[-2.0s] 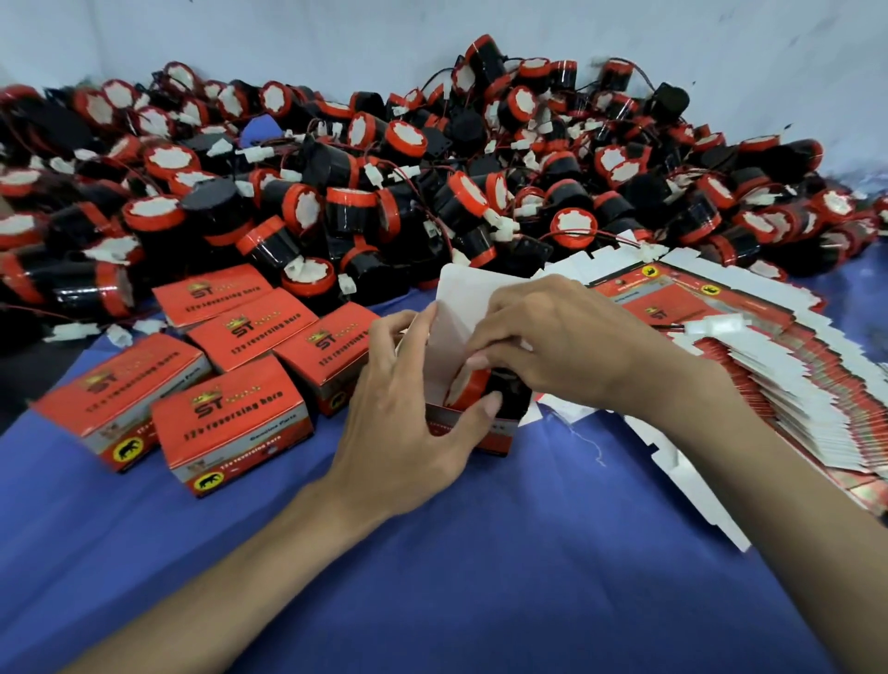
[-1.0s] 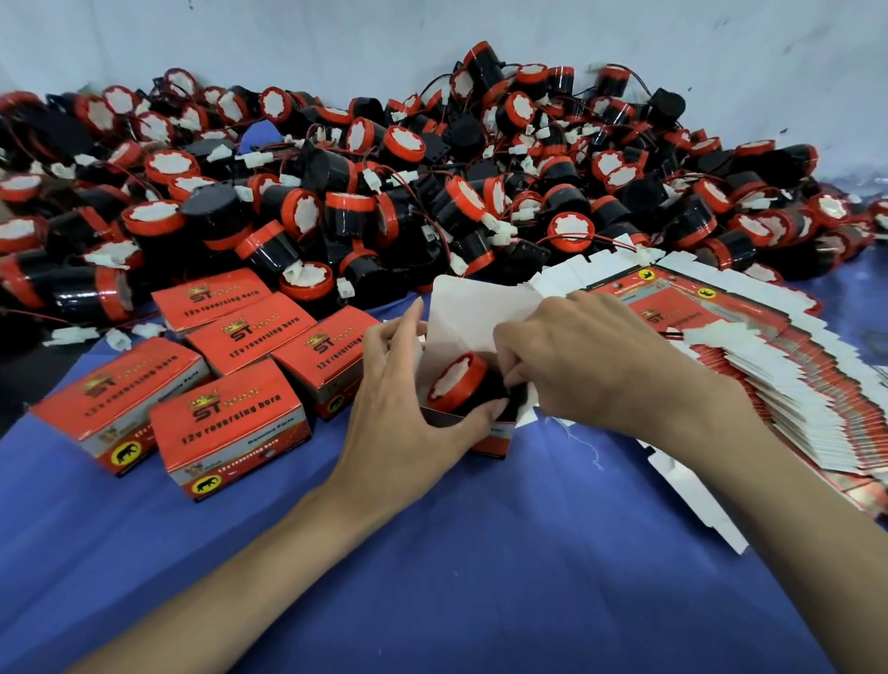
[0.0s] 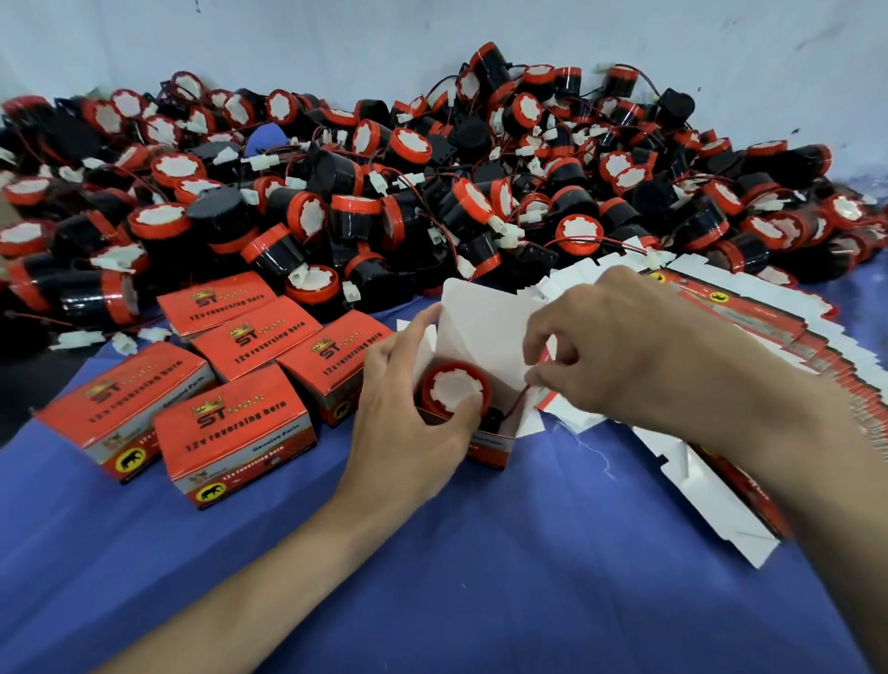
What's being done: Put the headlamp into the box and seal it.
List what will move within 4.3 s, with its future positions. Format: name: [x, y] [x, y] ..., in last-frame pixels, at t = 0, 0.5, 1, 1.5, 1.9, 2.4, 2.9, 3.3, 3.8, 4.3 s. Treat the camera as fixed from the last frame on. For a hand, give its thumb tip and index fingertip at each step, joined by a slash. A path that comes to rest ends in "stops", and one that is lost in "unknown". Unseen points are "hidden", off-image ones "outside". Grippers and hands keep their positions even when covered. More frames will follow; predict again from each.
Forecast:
red cardboard horn box: [475, 389] [473, 394] [473, 411] [476, 402] [483, 413] [480, 408] [480, 397] [487, 407] [487, 416] [495, 419]
red and black round headlamp with wire: [455, 393] [471, 394] [444, 395] hidden hidden hidden [484, 399] hidden hidden hidden
left hand: [478, 393]/[449, 305] [499, 408]/[412, 294] [476, 416]/[424, 303] [470, 413]/[425, 291] [473, 416]/[425, 286] [429, 340]/[462, 315] [477, 384]/[476, 335] [473, 390]/[487, 370] [494, 405]/[495, 357] [489, 418]/[502, 374]
right hand: [514, 361]/[509, 353] [498, 324]/[469, 323] [440, 371]/[431, 363] [418, 389]/[436, 410] [451, 386]/[441, 398] [443, 395]/[425, 407] [546, 385]/[523, 377] [541, 385]/[559, 341] [520, 402]/[516, 363] [528, 413]/[517, 380]

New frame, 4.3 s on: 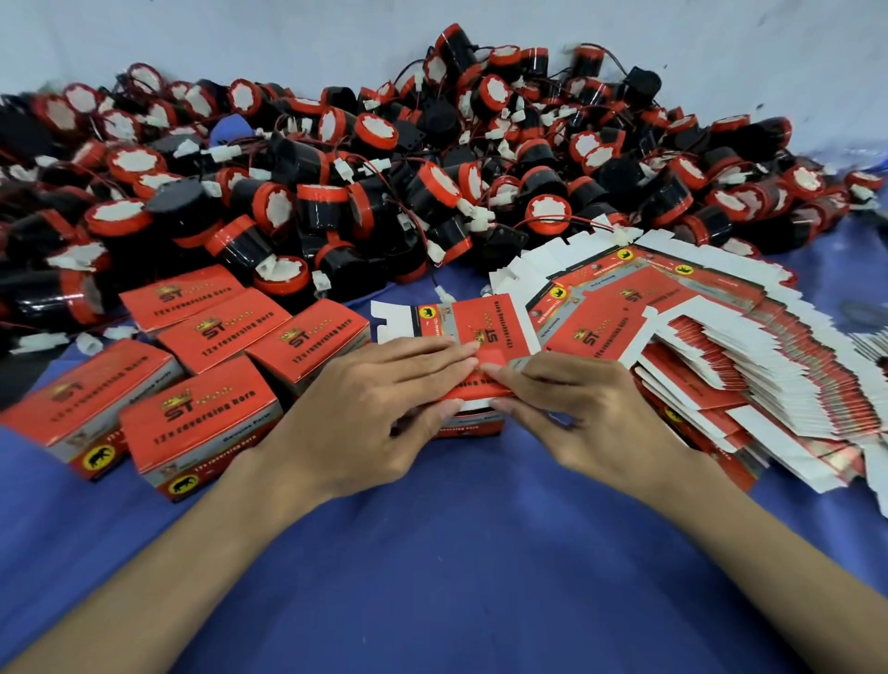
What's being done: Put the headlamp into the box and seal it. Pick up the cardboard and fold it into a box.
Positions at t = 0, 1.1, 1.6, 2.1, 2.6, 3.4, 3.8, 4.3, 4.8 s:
red cardboard horn box: [465, 396] [457, 372] [184, 260] stops
red cardboard horn box: [461, 327] [461, 327] [452, 353] [484, 314] [481, 358] [476, 431] [487, 413] [490, 421] [506, 444]
left hand: [459, 396]/[471, 353] [464, 395]/[465, 334] [455, 412]/[445, 355] [416, 328]/[386, 283] [473, 406]/[483, 378] [432, 371]/[434, 355] [437, 384]/[463, 386] [512, 450]/[490, 352] [516, 483]/[488, 364]
right hand: [497, 390]/[487, 358] [504, 352]/[499, 346] [492, 351]/[520, 303] [581, 291]/[582, 284] [561, 323]/[551, 321] [466, 477]/[429, 364] [479, 434]/[453, 323] [491, 445]/[463, 345] [481, 481]/[477, 413]

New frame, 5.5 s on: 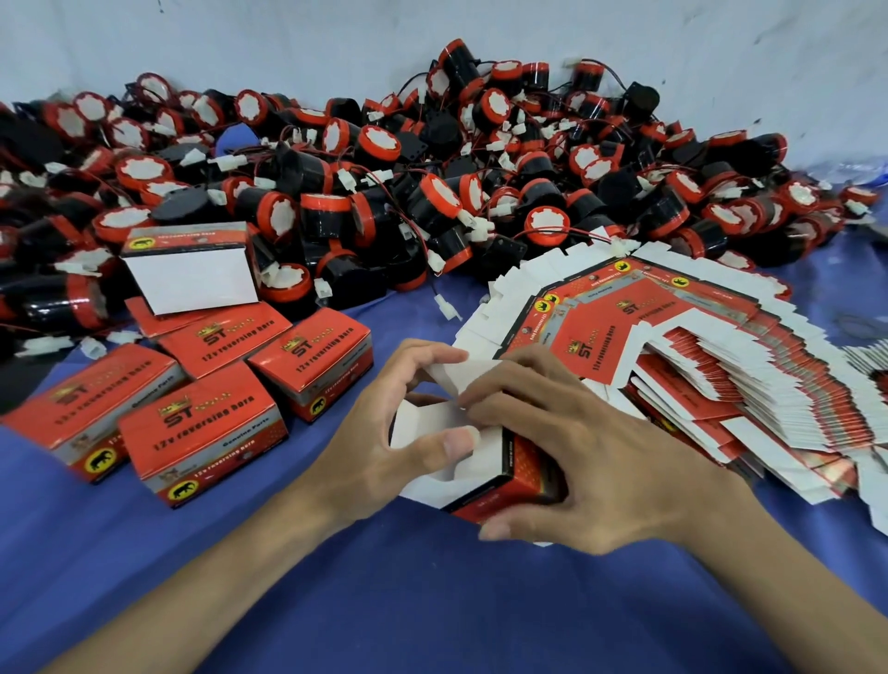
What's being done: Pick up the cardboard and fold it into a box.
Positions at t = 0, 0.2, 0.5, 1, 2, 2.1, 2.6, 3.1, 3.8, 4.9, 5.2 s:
red cardboard horn box: [486, 452] [481, 451] [491, 439] [494, 442] [493, 450] [492, 452] [491, 460] [489, 473] [479, 416] [414, 353] [434, 358]
red and black round headlamp with wire: hidden hidden hidden hidden hidden hidden hidden hidden hidden [475, 276] [577, 344]
left hand: [471, 429]/[474, 362] [462, 406]/[470, 351] [459, 397]/[442, 392] [451, 408]/[428, 413] [483, 414]/[471, 328] [487, 426]/[471, 334] [518, 456]/[543, 422] [515, 427]/[548, 420] [485, 442]/[473, 314] [415, 370]/[394, 316] [433, 385]/[402, 328]
right hand: [466, 519]/[472, 439] [468, 498]/[485, 443] [479, 472]/[496, 425] [465, 469]/[487, 422] [443, 455]/[462, 335] [465, 489]/[477, 366] [453, 512]/[496, 373] [452, 524]/[488, 392] [451, 478]/[474, 354] [554, 247]/[553, 262] [647, 273]/[617, 289]

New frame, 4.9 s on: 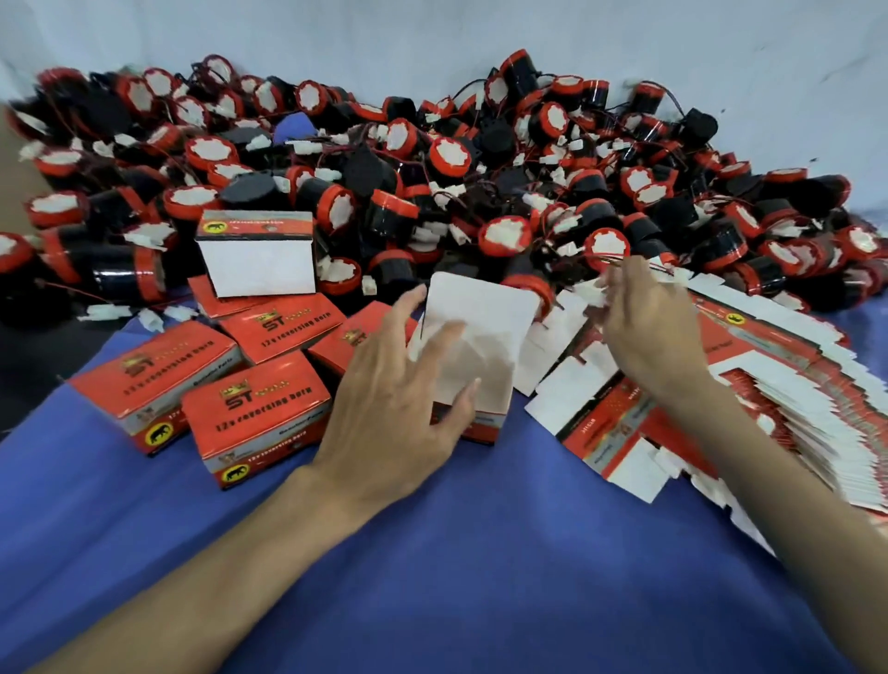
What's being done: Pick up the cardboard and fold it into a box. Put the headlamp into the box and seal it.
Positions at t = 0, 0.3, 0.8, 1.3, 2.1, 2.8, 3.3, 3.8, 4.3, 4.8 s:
red cardboard horn box: [469, 361] [488, 368] [528, 392] [516, 442] [502, 424] [486, 371] [496, 376] [493, 375] [497, 375] [487, 371]
red and black round headlamp with wire: [527, 289] [629, 370] [618, 396] [635, 337] [495, 342] [474, 372] [476, 379] [478, 387] [489, 386] hidden
left hand: [469, 379]/[451, 322] [487, 396]/[457, 335] [496, 407]/[489, 344] [510, 449]/[519, 367] [492, 403]/[466, 366] [499, 416]/[444, 355] [506, 418]/[454, 359] [497, 386]/[458, 349] [511, 387]/[469, 328] [490, 407]/[465, 330]
right hand: [615, 269]/[609, 284] [710, 307]/[680, 319] [590, 419]/[565, 335] [604, 362]/[646, 303] [467, 394]/[480, 290] [460, 394]/[450, 313] [524, 350]/[476, 351] [558, 402]/[535, 338] [503, 314]/[491, 319] [446, 377]/[452, 374]

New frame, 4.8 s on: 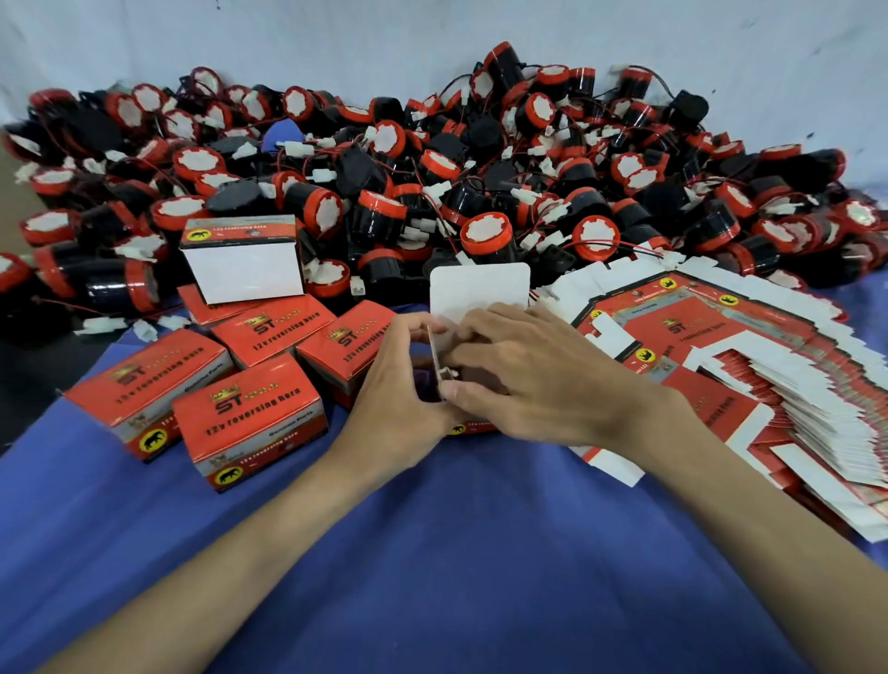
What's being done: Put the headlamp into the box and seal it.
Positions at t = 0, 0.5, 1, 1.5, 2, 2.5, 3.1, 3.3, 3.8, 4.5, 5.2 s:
red cardboard horn box: [475, 364] [484, 371] [483, 371] [480, 371] [476, 372] [484, 387] [482, 393] [480, 394] [479, 396] [481, 394] [314, 301]
left hand: [480, 400]/[451, 325] [454, 405]/[451, 348] [456, 404]/[456, 344] [450, 349]/[458, 341] [483, 369]/[430, 282] [485, 395]/[483, 358] [475, 387]/[487, 342] [473, 387]/[484, 344] [467, 395]/[484, 359] [489, 407]/[495, 355] [434, 374]/[471, 346]
right hand: [431, 372]/[440, 369] [437, 375]/[435, 363] [442, 371]/[429, 368] [454, 384]/[444, 394] [537, 366]/[511, 359] [523, 367]/[501, 348] [509, 368]/[498, 349] [514, 372]/[507, 353] [507, 394]/[502, 370] [503, 402]/[496, 378] [549, 399]/[610, 314]

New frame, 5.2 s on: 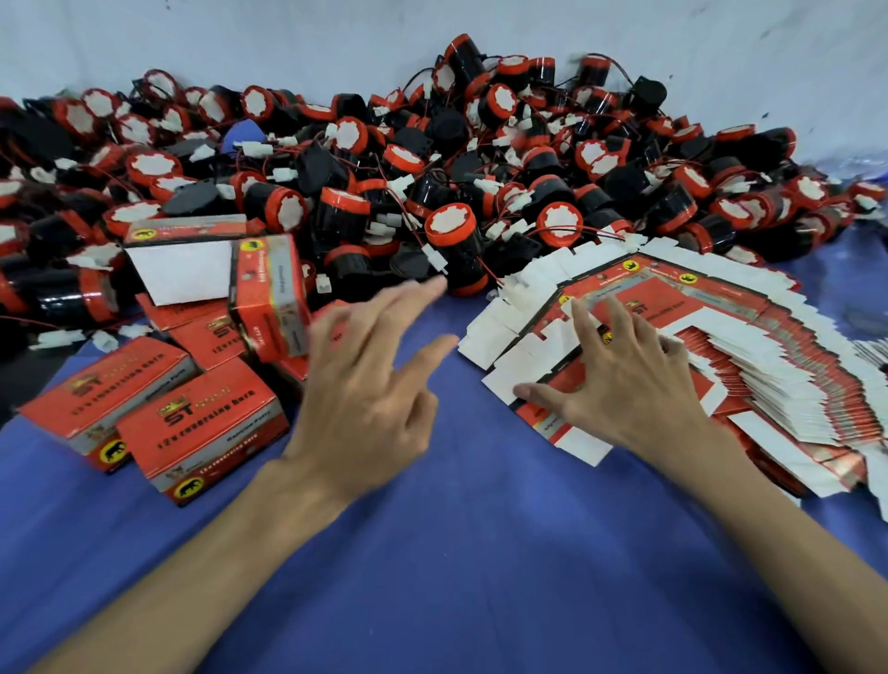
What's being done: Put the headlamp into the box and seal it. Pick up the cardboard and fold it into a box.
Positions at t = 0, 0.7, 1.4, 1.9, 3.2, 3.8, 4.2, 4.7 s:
red cardboard horn box: [604, 378] [595, 392] [522, 445] [510, 458] [488, 413] [479, 435] [487, 437] [481, 423]
left hand: [400, 365]/[436, 335] [442, 382]/[458, 352] [465, 387]/[487, 379] [462, 423]/[495, 410] [460, 422]/[469, 345] [443, 403]/[472, 343] [466, 381]/[444, 398] [476, 383]/[445, 364]
right hand: [518, 383]/[575, 297] [551, 387]/[620, 356] [516, 339]/[514, 328] [482, 365]/[490, 327] [466, 434]/[461, 317] [478, 410]/[480, 400] [470, 420]/[478, 401] [455, 460]/[471, 406]

